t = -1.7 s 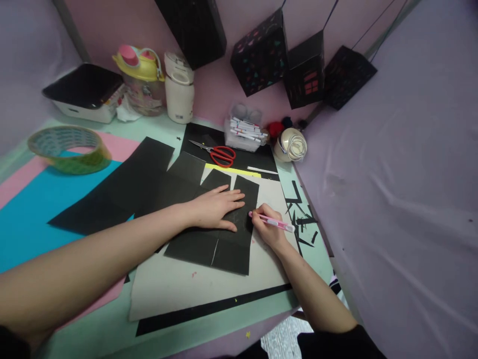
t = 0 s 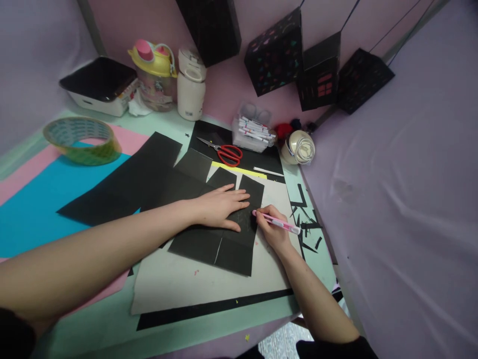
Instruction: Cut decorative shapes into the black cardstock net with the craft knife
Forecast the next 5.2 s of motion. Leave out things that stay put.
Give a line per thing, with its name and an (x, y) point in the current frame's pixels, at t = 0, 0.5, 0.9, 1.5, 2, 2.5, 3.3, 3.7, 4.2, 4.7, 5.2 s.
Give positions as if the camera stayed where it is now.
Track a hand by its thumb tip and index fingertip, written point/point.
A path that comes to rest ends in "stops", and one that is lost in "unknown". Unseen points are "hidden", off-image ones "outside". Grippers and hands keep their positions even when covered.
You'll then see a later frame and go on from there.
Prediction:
pink craft knife: (277, 221) (276, 221) (277, 222) (278, 222) (277, 209) (276, 206) (273, 203) stops
left hand: (241, 231)/(251, 206) (241, 231)/(251, 206) (241, 231)/(251, 207) (241, 231)/(250, 206) (241, 232)/(251, 206) (241, 231)/(251, 206) (241, 232)/(251, 206) (241, 231)/(251, 206) (241, 231)/(251, 206) (239, 232)/(247, 217) (240, 232)/(248, 217)
right hand: (258, 212)/(258, 218) (257, 212)/(257, 216) (259, 213)/(261, 219) (259, 214)/(260, 220) (258, 210)/(259, 213) (257, 205)/(259, 210) stops

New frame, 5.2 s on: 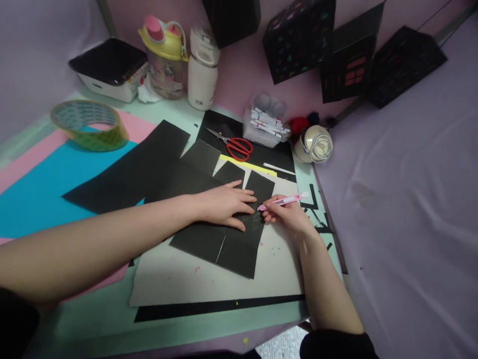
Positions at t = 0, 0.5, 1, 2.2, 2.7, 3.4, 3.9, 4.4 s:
pink craft knife: (283, 200) (282, 201) (284, 203) (287, 210) (287, 211) (286, 216) (287, 220) (287, 221)
right hand: (265, 203)/(265, 206) (265, 203)/(265, 206) (265, 203)/(266, 206) (267, 204)/(268, 210) (265, 204)/(266, 210) (265, 209)/(265, 214) (266, 212)/(267, 218) (266, 213)/(267, 219)

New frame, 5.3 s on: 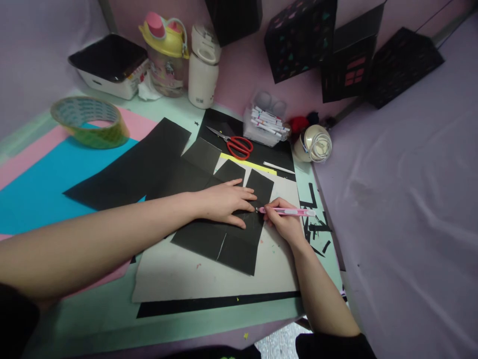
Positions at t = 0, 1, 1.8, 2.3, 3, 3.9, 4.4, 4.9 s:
pink craft knife: (287, 211) (273, 217) (273, 217) (292, 208) (289, 209) (287, 216) stops
right hand: (266, 206)/(268, 212) (262, 210)/(266, 209) (263, 209)/(269, 210) (287, 195)/(293, 197) (275, 203)/(274, 208) (270, 208)/(277, 213) stops

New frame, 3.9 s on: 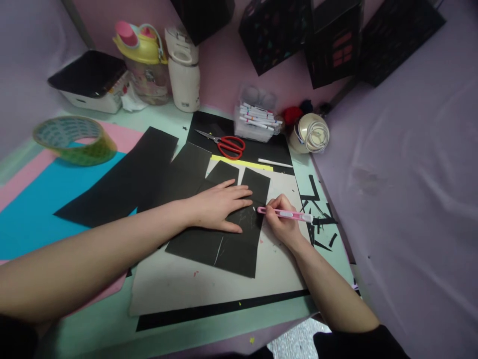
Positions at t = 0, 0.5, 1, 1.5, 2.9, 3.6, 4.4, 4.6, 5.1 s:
pink craft knife: (285, 213) (284, 212) (283, 212) (283, 212) (295, 208) (294, 197) (274, 190) stops
right hand: (267, 207)/(274, 212) (268, 205)/(274, 211) (267, 206)/(273, 212) (268, 205)/(274, 211) (278, 195)/(276, 193) (277, 193)/(271, 193) (264, 191)/(262, 196) stops

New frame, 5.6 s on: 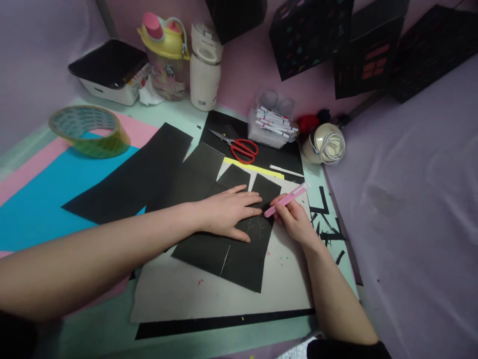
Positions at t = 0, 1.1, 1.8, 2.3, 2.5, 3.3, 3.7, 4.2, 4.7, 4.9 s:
pink craft knife: (286, 199) (287, 204) (294, 213) (295, 221) (297, 219) (289, 217) (288, 217) (307, 210) (300, 210) (300, 210)
black cardstock net: (181, 195) (181, 195) (181, 195) (181, 195) (181, 195) (191, 195) (193, 199) (187, 216) (193, 215) (193, 214)
left hand: (249, 241)/(263, 213) (249, 241)/(262, 213) (249, 240)/(262, 213) (250, 240)/(262, 212) (250, 240)/(263, 212) (250, 242)/(264, 220) (249, 246)/(260, 228) (253, 248)/(262, 218) (260, 249)/(267, 217) (260, 250)/(267, 217)
right hand: (275, 203)/(272, 206) (275, 202)/(277, 209) (273, 210)/(274, 210) (275, 212)/(279, 222) (278, 210)/(282, 221) (278, 205)/(273, 194) (278, 207)/(273, 193) (296, 199)/(284, 196) (283, 206)/(284, 210) (282, 205)/(283, 210)

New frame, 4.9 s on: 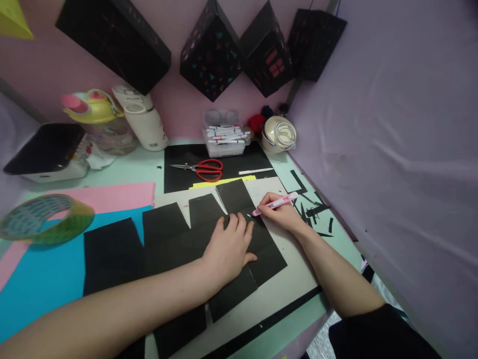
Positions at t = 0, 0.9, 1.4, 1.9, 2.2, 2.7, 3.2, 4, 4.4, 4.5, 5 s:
pink craft knife: (275, 203) (277, 201) (275, 205) (276, 202) (278, 201) (280, 201) (279, 196) (274, 202) (274, 203) (274, 203) (267, 197)
right hand: (258, 206)/(262, 209) (260, 204)/(264, 207) (258, 208)/(262, 211) (261, 203)/(263, 204) (261, 203)/(262, 201) (263, 204)/(263, 200) (265, 199)/(262, 202) (262, 212)/(260, 210) (261, 213)/(258, 211) (260, 213)/(258, 212) (257, 209)/(255, 210)

